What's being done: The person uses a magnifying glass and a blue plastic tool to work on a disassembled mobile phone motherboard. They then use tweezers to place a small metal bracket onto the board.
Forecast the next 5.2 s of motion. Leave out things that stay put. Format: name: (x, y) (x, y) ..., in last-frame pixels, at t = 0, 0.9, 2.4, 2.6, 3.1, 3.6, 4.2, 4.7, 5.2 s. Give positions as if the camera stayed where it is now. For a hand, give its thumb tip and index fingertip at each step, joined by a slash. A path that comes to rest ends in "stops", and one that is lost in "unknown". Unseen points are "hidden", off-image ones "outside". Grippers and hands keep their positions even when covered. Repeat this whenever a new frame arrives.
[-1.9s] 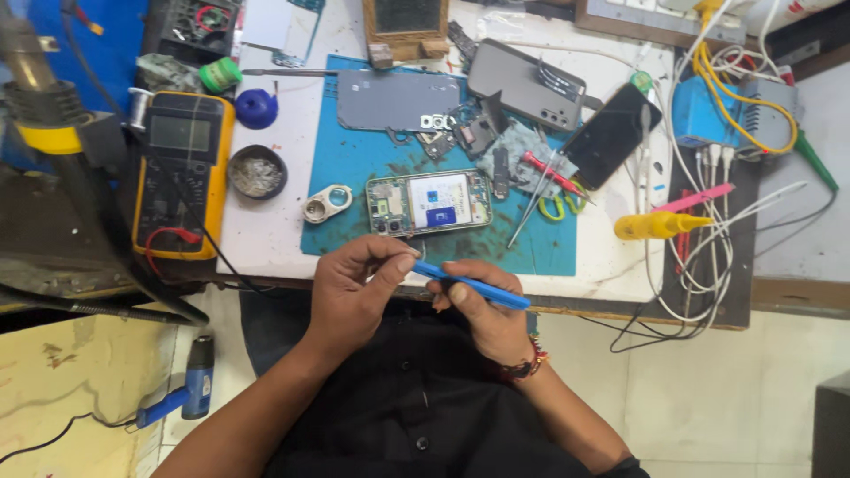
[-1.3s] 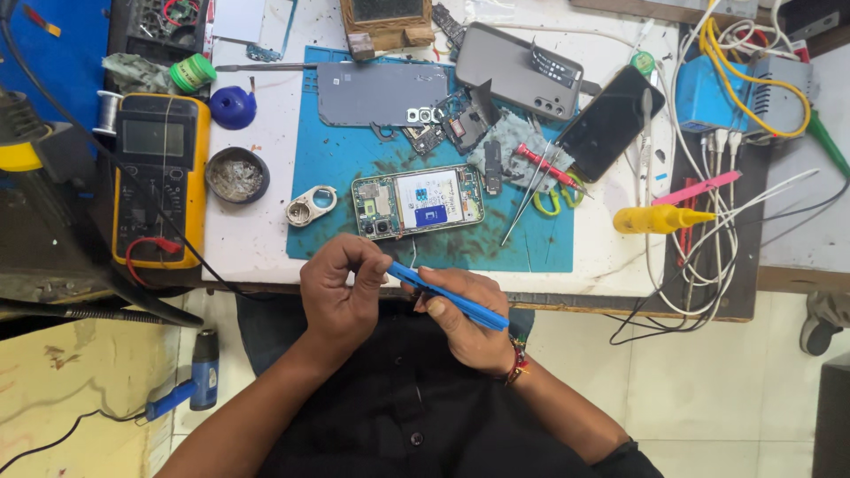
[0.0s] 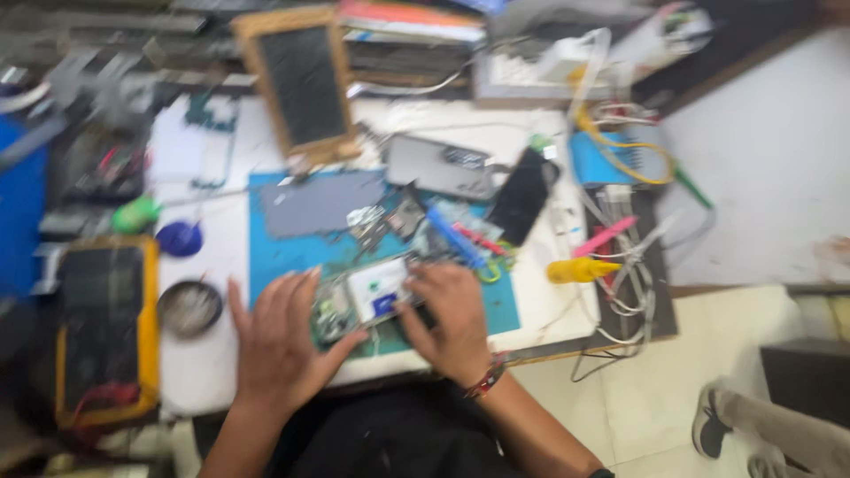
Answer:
opened phone with exposed board and battery: (372, 295) (380, 286) (380, 284) (370, 282) (364, 283) (365, 280) (365, 285) (363, 285) (350, 290)
left hand: (363, 336)/(311, 273) (353, 320)/(331, 269) (354, 328)/(339, 299) (354, 324)/(336, 302) (354, 324)/(343, 297) (351, 322)/(342, 295) (352, 327)/(344, 299) (349, 334)/(349, 309) (348, 332)/(344, 306)
right hand: (402, 303)/(411, 280) (407, 300)/(422, 270) (400, 294)/(410, 269) (396, 291)/(408, 265) (389, 292)/(399, 266) unknown

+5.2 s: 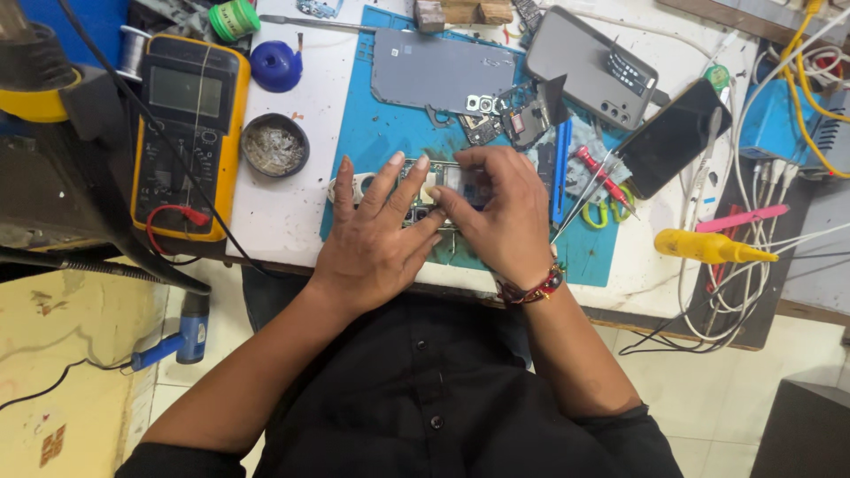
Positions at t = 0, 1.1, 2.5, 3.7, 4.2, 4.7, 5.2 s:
black flex cable with white print: (630, 72) (630, 72) (620, 63) hidden (460, 163) stops
left hand: (436, 240)/(441, 211) (432, 230)/(425, 207) (399, 215)/(385, 180) (399, 215)/(389, 185) stops
right hand: (435, 189)/(461, 160) (442, 191)/(463, 171) (594, 54)/(618, 50) (440, 177)/(456, 171) (437, 178)/(454, 164) (433, 183)/(459, 156) (433, 181)/(460, 159)

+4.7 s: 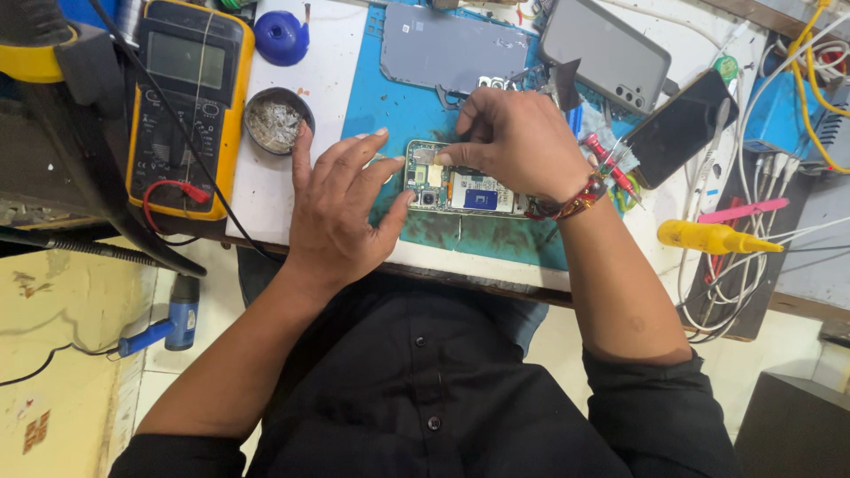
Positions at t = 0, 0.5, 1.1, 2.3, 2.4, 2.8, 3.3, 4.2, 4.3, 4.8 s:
opened phone with exposed board and battery: (467, 181) (467, 180) (465, 183) (493, 195) (495, 194) (494, 192) (492, 192) stops
black flex cable with white print: (473, 137) (475, 136) (471, 141) (538, 175) (538, 174) (539, 172) (534, 171) (524, 175) stops
left hand: (407, 197)/(397, 164) (407, 197)/(396, 164) (404, 199)/(394, 167) (520, 239)/(515, 181) (519, 238)/(513, 182) stops
right hand: (442, 161)/(470, 132) (442, 158)/(471, 135) (440, 161)/(466, 135) (561, 166)/(588, 147) (556, 165)/(589, 143) (537, 171)/(580, 133) (536, 169)/(573, 137) (526, 187)/(561, 134) stops

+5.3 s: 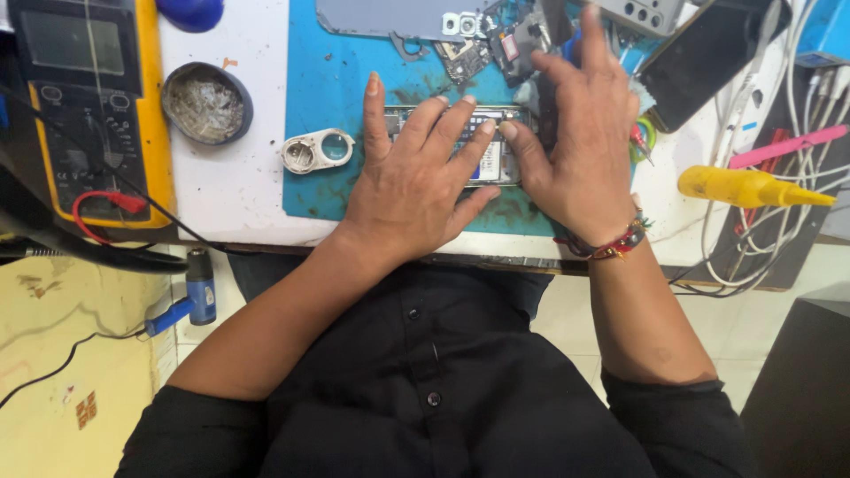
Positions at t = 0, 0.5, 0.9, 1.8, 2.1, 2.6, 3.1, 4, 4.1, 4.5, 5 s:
opened phone with exposed board and battery: (456, 146) (458, 147) (453, 148) (452, 151) (452, 147) (450, 144) (450, 146) (413, 152) (410, 148) (409, 147) (416, 143)
black flex cable with white print: (475, 125) (470, 125) (472, 124) (468, 128) (469, 123) (470, 120) (470, 122) (436, 103) (436, 93) (443, 96) (462, 107)
left hand: (491, 194)/(483, 127) (490, 195)/(484, 130) (487, 198)/(481, 130) (488, 194)/(475, 135) (485, 192)/(475, 133) (484, 190)/(475, 131) (484, 192)/(474, 132) (397, 203)/(355, 137) (389, 201)/(348, 141) (381, 198)/(350, 147) (380, 195)/(347, 151)
right hand: (511, 132)/(535, 72) (525, 169)/(510, 136) (513, 173)/(503, 134) (521, 126)/(556, 79) (504, 132)/(552, 79) (505, 127)/(539, 86) (504, 130)/(536, 86) (390, 133)/(409, 105) (380, 128)/(399, 101) (373, 129)/(395, 99) (376, 110)/(391, 90)

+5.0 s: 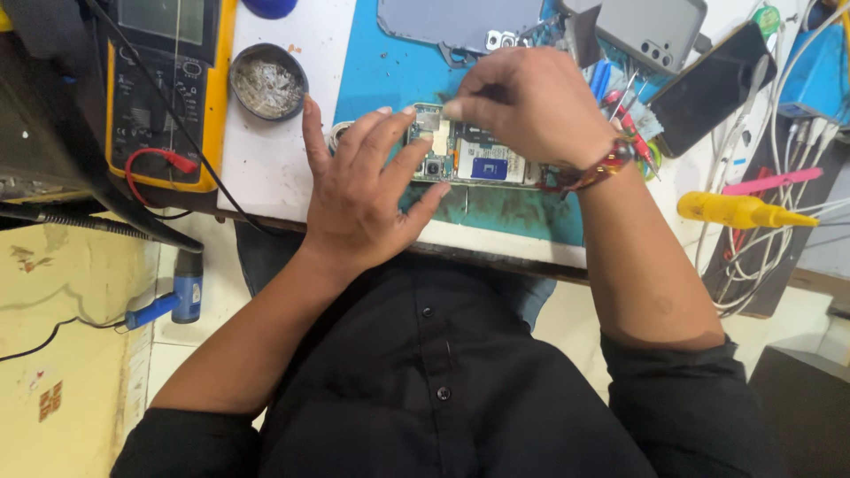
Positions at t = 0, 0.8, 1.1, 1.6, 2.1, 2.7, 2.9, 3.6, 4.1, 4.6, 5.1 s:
opened phone with exposed board and battery: (471, 147) (493, 152) (493, 152) (493, 152) (493, 152) (493, 152) (493, 152) (493, 152) (493, 152) (493, 152) (482, 148)
metal tweezers: (622, 100) (641, 121) (657, 124) (703, 217) (647, 85) (646, 69) (569, 170) (608, 127) (594, 119) (460, 85) (459, 99)
black motherboard cover bracket with foil flap: (571, 37) (571, 37) (571, 37) (571, 37) (576, 55) (584, 50) (515, 117) (524, 146) (528, 147) (458, 141) (459, 139)
left hand: (441, 187)/(421, 143) (405, 154)/(383, 109) (403, 156)/(378, 119) (406, 146)/(385, 108) (452, 166)/(433, 114) (477, 150)/(489, 129) (499, 96)/(536, 91) (519, 117)/(509, 143) (517, 58)/(503, 91) (420, 182)/(409, 168) (436, 184)/(433, 149)
right hand: (450, 111)/(464, 96) (605, 161)/(619, 171) (674, 159)/(670, 169) (666, 184)/(668, 196) (615, 95)/(646, 72) (613, 72)/(618, 71) (551, 189)/(540, 166) (572, 142)/(559, 140) (567, 139)/(562, 127) (463, 117)/(467, 107) (457, 115)/(465, 97)

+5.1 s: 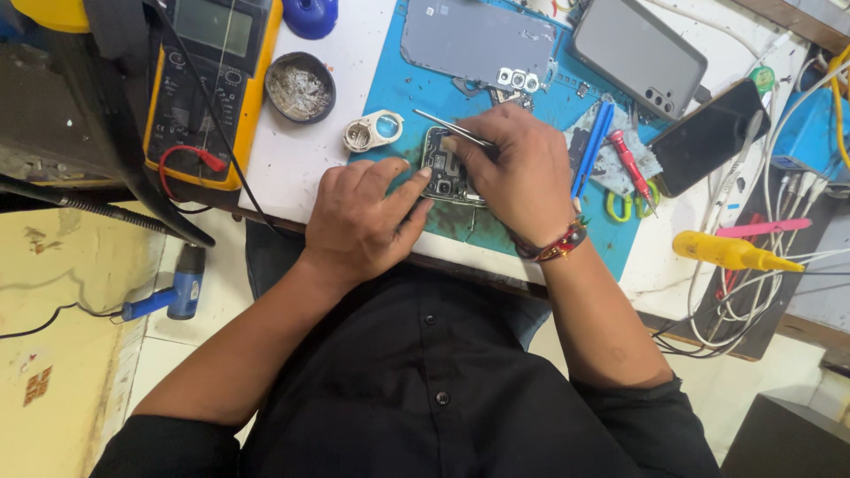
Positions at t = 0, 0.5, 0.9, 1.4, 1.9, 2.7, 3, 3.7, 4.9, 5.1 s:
opened phone with exposed board and battery: (471, 177) (472, 176) (475, 177) (479, 184) (490, 182) (472, 183) (478, 188) (473, 213) stops
metal tweezers: (453, 129) (455, 125) (454, 106) (456, 113) (585, 138) (573, 186) (563, 169) (544, 192) stops
black motherboard cover bracket with foil flap: (450, 166) (448, 167) (451, 167) (453, 172) (464, 174) (398, 134) (387, 98) stops
left hand: (426, 206)/(426, 173) (425, 204)/(424, 172) (429, 206)/(431, 159) (432, 209)/(434, 162) (447, 216)/(440, 149) (418, 171)/(391, 90) (438, 172)/(421, 114) (475, 233)/(461, 168) stops
right hand: (450, 143)/(459, 128) (448, 136)/(464, 127) (444, 138)/(469, 130) (457, 137)/(470, 121) (600, 98)/(569, 101) (525, 168)/(532, 151) (514, 155)/(520, 142) (508, 178)/(512, 170) stops

